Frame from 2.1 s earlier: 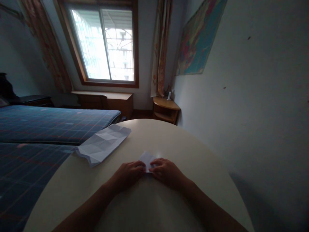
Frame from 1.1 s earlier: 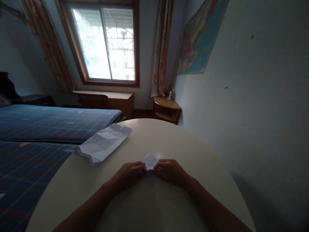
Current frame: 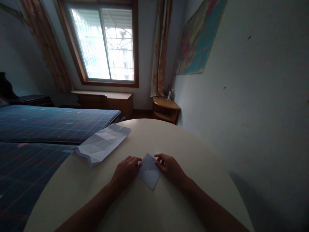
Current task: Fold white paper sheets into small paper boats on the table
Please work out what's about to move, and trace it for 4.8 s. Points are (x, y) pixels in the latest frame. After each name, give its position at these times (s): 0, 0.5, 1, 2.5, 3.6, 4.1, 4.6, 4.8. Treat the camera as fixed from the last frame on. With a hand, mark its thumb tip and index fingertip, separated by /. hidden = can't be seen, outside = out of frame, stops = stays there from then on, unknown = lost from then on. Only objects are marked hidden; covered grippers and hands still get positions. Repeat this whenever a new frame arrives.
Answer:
small folded white paper boat: (150, 171) (146, 169) (149, 170) (154, 175) (152, 181) (150, 166) (147, 156) (149, 154)
left hand: (139, 164)/(141, 162) (140, 165)/(143, 164) (139, 169)/(148, 164) (148, 180)/(154, 171) (146, 168)/(148, 158) (141, 158)/(141, 159) (138, 153)/(137, 155) (139, 156)/(138, 154)
right hand: (156, 163)/(154, 158) (146, 176)/(143, 162) (147, 179)/(149, 159) (159, 169)/(156, 159) (154, 166)/(152, 160) (154, 162)/(157, 151) (150, 169)/(151, 159) (155, 162)/(154, 161)

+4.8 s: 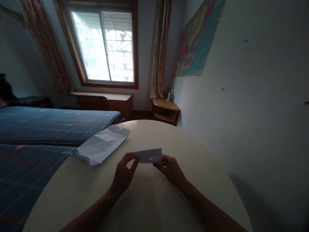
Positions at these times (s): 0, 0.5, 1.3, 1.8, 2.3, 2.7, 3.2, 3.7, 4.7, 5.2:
small folded white paper boat: (149, 156) (150, 163) (149, 171) (149, 171) (149, 169) (149, 164) (150, 165) (148, 163) (146, 166) (147, 167)
left hand: (139, 157)/(137, 156) (139, 165)/(141, 166) (140, 177)/(147, 174) (144, 182)/(145, 175) (143, 180)/(145, 175) (140, 172)/(142, 174) (140, 167)/(139, 169) (139, 169)/(147, 166) (135, 181)/(142, 174) (142, 175)/(150, 166)
right hand: (155, 164)/(153, 163) (160, 165)/(156, 164) (154, 181)/(145, 172) (153, 184)/(147, 179) (154, 181)/(149, 181) (158, 171)/(156, 173) (158, 166)/(153, 160) (156, 168)/(148, 160) (145, 177)/(145, 162) (145, 176)/(145, 159)

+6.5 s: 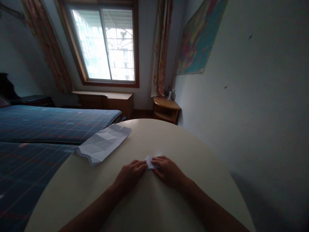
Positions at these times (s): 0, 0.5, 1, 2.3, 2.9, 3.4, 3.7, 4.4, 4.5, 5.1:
left hand: (143, 171)/(149, 167) (144, 171)/(147, 171) (143, 170)/(148, 169) (142, 158)/(142, 159) (141, 158)/(140, 161) (146, 163)/(145, 159) (147, 164)/(145, 162) (148, 164)/(143, 159) (149, 166)/(143, 159) (149, 168)/(145, 161)
right hand: (155, 170)/(149, 162) (152, 172)/(148, 166) (152, 170)/(148, 165) (154, 170)/(145, 163) (149, 168)/(146, 163) (151, 167)/(154, 151) (148, 170)/(151, 155) (148, 169)/(152, 157) (148, 169)/(152, 156) (153, 160)/(153, 159)

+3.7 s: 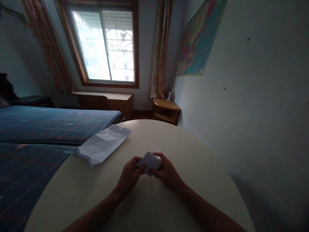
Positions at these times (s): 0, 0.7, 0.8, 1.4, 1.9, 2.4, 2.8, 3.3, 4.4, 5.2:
small folded white paper boat: (149, 163) (147, 159) (146, 159) (147, 162) (151, 168) (152, 173) (149, 167) (150, 166) (151, 170) (145, 158)
left hand: (147, 165)/(145, 163) (148, 165)/(143, 160) (149, 167)/(144, 160) (149, 169)/(145, 162) (150, 173)/(148, 172) (151, 170)/(147, 178) (147, 164)/(144, 172) (147, 163)/(149, 164) (148, 167)/(150, 166) (129, 151)/(130, 151)
right hand: (148, 171)/(151, 156) (148, 170)/(152, 158) (148, 170)/(152, 157) (153, 161)/(153, 160) (153, 162)/(153, 163) (152, 165)/(153, 167) (152, 165)/(150, 164) (154, 164)/(151, 163) (153, 167)/(151, 165) (161, 155)/(161, 155)

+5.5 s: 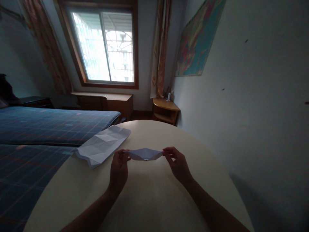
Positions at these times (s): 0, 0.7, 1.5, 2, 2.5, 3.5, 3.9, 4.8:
small folded white paper boat: (145, 155) (151, 157) (150, 169) stops
left hand: (127, 151)/(127, 152) (133, 156)/(134, 156) (149, 174)/(152, 164) (143, 174)/(146, 176) (142, 173)/(144, 174) (144, 176)/(148, 173) (145, 177)/(150, 171) (148, 176)/(149, 174)
right hand: (164, 152)/(163, 151) (157, 165)/(156, 152) (158, 170)/(155, 170) (153, 171)/(151, 173) (153, 169)/(149, 170) (151, 177)/(146, 169) (152, 174)/(145, 171) (152, 177)/(150, 172)

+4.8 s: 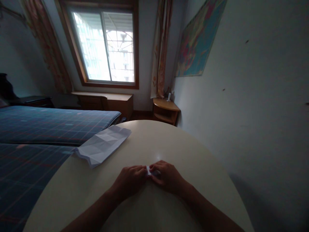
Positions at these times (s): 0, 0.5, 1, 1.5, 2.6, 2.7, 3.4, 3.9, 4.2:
left hand: (148, 176)/(149, 174) (142, 171)/(143, 174) (142, 172)/(144, 173) (141, 170)/(145, 172) (140, 172)/(149, 168) (140, 171)/(148, 166) (143, 169)/(149, 163) (140, 167)/(145, 166) (140, 167)/(146, 163)
right hand: (152, 177)/(150, 171) (150, 172)/(148, 171) (154, 170)/(153, 170) (155, 170)/(153, 170) (157, 169)/(155, 168) (158, 168)/(155, 167) (155, 169)/(151, 165) (158, 163)/(156, 163) (160, 161)/(158, 163)

